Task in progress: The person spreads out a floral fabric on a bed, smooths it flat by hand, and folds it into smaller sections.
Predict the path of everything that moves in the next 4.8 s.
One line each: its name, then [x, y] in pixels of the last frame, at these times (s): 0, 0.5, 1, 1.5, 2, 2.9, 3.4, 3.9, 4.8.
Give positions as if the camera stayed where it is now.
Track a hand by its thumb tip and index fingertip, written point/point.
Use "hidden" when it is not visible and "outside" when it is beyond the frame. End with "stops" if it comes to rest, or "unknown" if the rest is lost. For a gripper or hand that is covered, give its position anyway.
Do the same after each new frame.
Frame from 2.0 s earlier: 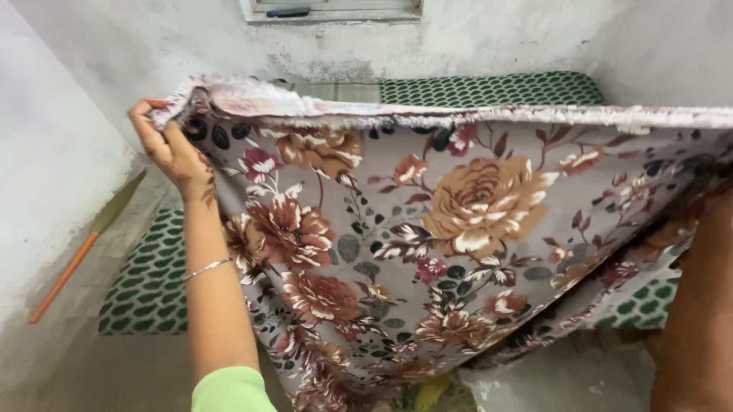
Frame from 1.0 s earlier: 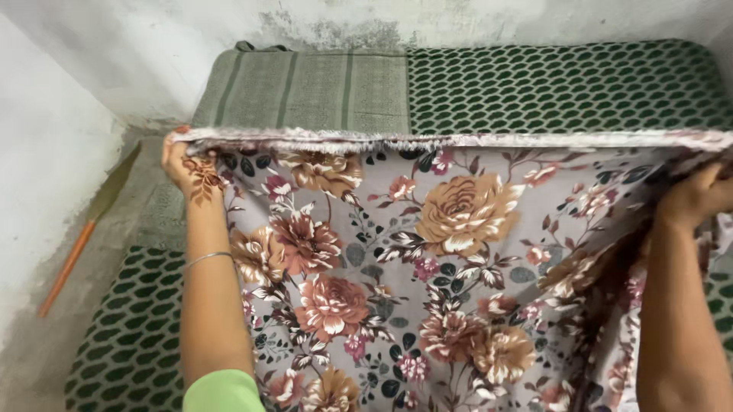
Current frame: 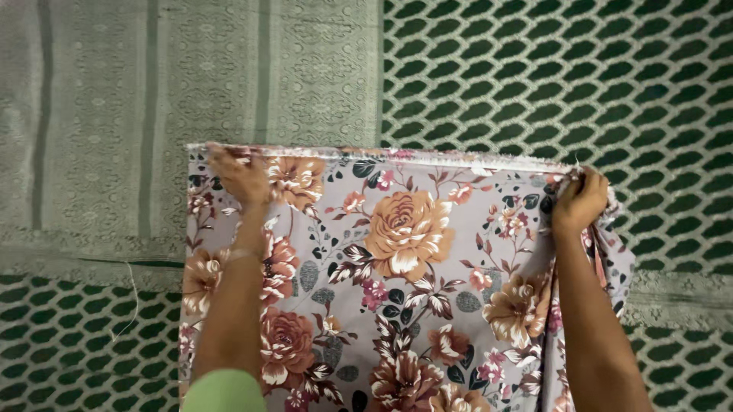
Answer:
grey floral fabric: [401, 303] [424, 321] [444, 396] outside outside outside outside outside outside
left hand: [256, 155]/[226, 152] [462, 314]/[451, 276] outside/[447, 376] outside/[618, 375] [690, 318]/[696, 327] outside outside outside outside
right hand: [580, 181]/[582, 171] [610, 207]/[626, 195] [700, 313]/[709, 307] outside outside outside unknown

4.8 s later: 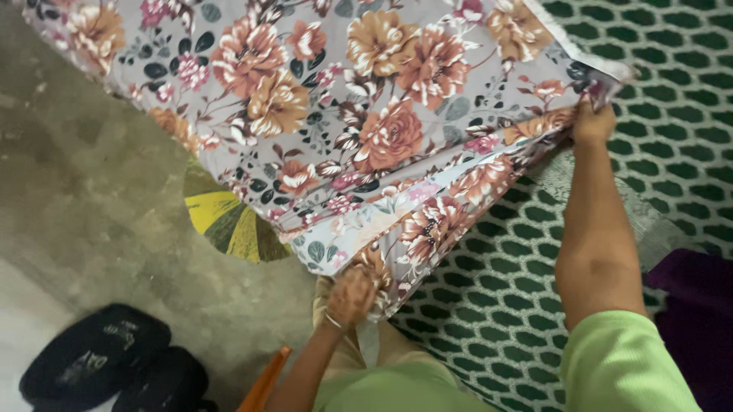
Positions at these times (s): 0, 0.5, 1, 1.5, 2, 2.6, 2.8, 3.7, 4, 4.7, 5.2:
grey floral fabric: [321, 103] [332, 110] [331, 121] [350, 127] [345, 128] [354, 122] [352, 118] [351, 110] [348, 107] [343, 89] [341, 84]
left hand: [374, 291]/[374, 275] [342, 248]/[329, 234] [336, 260]/[329, 246] [372, 284]/[368, 269] [355, 272]/[352, 259] [368, 253]/[367, 245] [385, 284]/[388, 273] [396, 281]/[390, 274] [398, 241]/[391, 214] [403, 239]/[394, 212] [402, 235]/[389, 215]
right hand: [589, 89]/[594, 96] [420, 220]/[416, 203] [402, 224]/[395, 216] [433, 259]/[426, 250] [401, 237]/[396, 227] [420, 247]/[415, 237] [417, 257]/[410, 247] [471, 203]/[482, 186] [468, 206]/[467, 184] [573, 137]/[573, 138] [515, 148]/[515, 156]

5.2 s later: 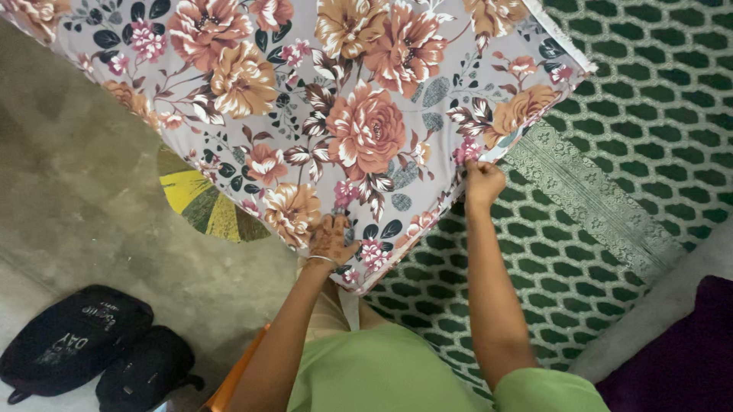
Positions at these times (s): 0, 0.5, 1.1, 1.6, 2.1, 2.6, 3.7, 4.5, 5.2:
grey floral fabric: [292, 92] [294, 89] [287, 67] [271, 58] [264, 58] [285, 77] [254, 80] [231, 79] [210, 91]
left hand: [358, 246]/[345, 226] [413, 245]/[411, 191] [412, 239]/[408, 189] [412, 239]/[409, 189] [414, 250]/[410, 198] [346, 211]/[343, 199] [186, 181]/[189, 177] [67, 59]/[68, 51] [64, 55]/[57, 48]
right hand: [471, 159]/[471, 167] [510, 124]/[511, 139] [578, 69]/[570, 81] [565, 62]/[596, 55] [454, 92]/[479, 71] [381, 163]/[383, 132] [261, 217]/[253, 179] [107, 87]/[103, 71] [151, 102]/[162, 93]

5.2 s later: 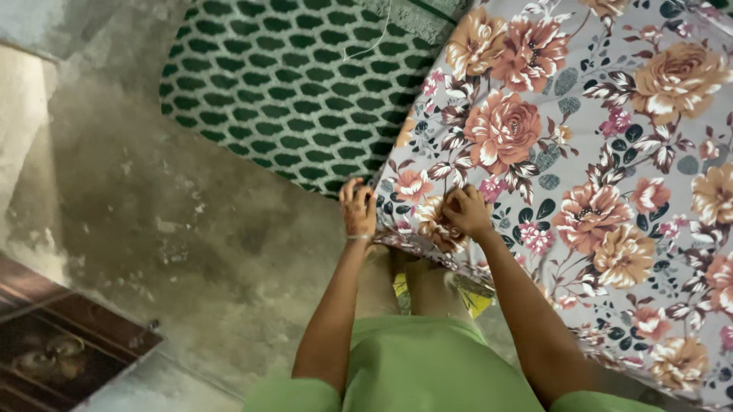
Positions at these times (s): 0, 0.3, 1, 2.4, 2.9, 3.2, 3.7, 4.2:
grey floral fabric: [578, 200] [577, 206] [568, 175] [518, 113] [528, 111] [529, 118] [545, 101] [557, 106]
left hand: [374, 196]/[369, 192] [376, 192]/[372, 190] [390, 113]/[381, 108] outside outside outside outside outside
right hand: [446, 214]/[452, 202] [443, 211]/[450, 204] [438, 184]/[437, 183] [570, 56]/[592, 45] outside outside [651, 15]/[700, 7] [715, 5]/outside

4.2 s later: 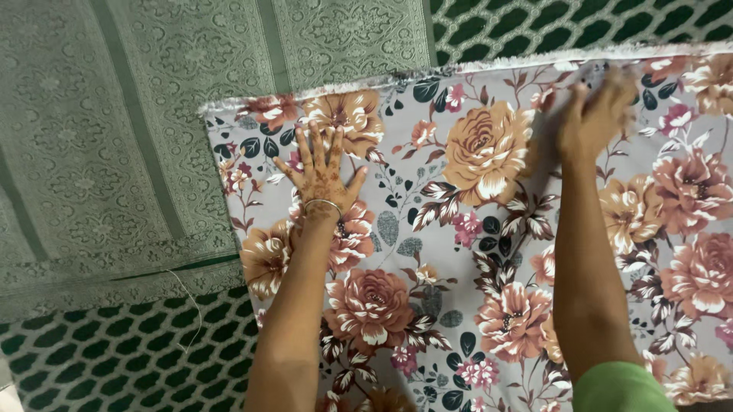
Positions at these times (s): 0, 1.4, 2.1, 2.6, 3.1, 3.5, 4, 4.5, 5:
grey floral fabric: [504, 252] [507, 327] [497, 360] [499, 376] [484, 393] outside outside outside outside
left hand: [365, 171]/[337, 128] [356, 392]/[324, 356] outside outside outside outside outside outside outside
right hand: [578, 84]/[617, 60] [420, 248]/[436, 215] outside/[412, 395] outside/[413, 400] outside outside outside outside outside

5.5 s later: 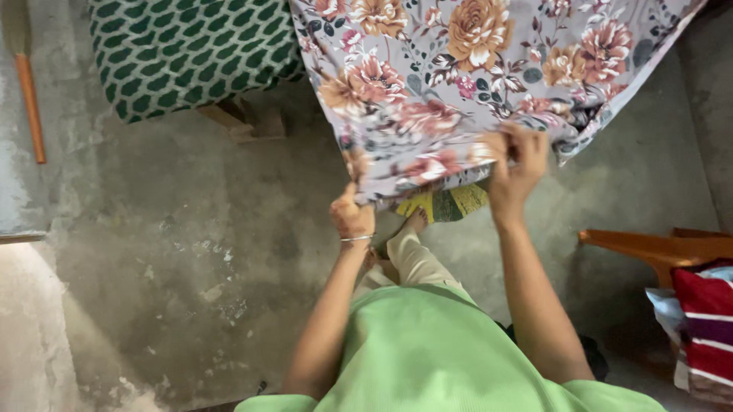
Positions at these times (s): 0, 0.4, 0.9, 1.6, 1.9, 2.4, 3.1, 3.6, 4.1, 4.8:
grey floral fabric: [470, 69] [461, 56] [466, 57] [466, 52] [458, 56] [410, 66] [391, 71] [400, 73] [406, 67] [416, 69]
left hand: [364, 201]/[355, 181] [364, 188]/[359, 180] [355, 193]/[352, 177] [292, 217]/[289, 198] [252, 235]/[238, 226] [453, 223]/[443, 177] [452, 183]/[462, 154] [406, 172]/[415, 152] [421, 181]/[432, 152] [425, 210]/[439, 191]
right hand: [499, 143]/[503, 130] [415, 197]/[425, 187] [477, 162]/[477, 145] [496, 146]/[483, 135] [513, 139]/[513, 130] [453, 174]/[465, 160] [478, 139]/[471, 147] [663, 146]/[666, 133] [620, 163]/[613, 154] [650, 181]/[650, 178]

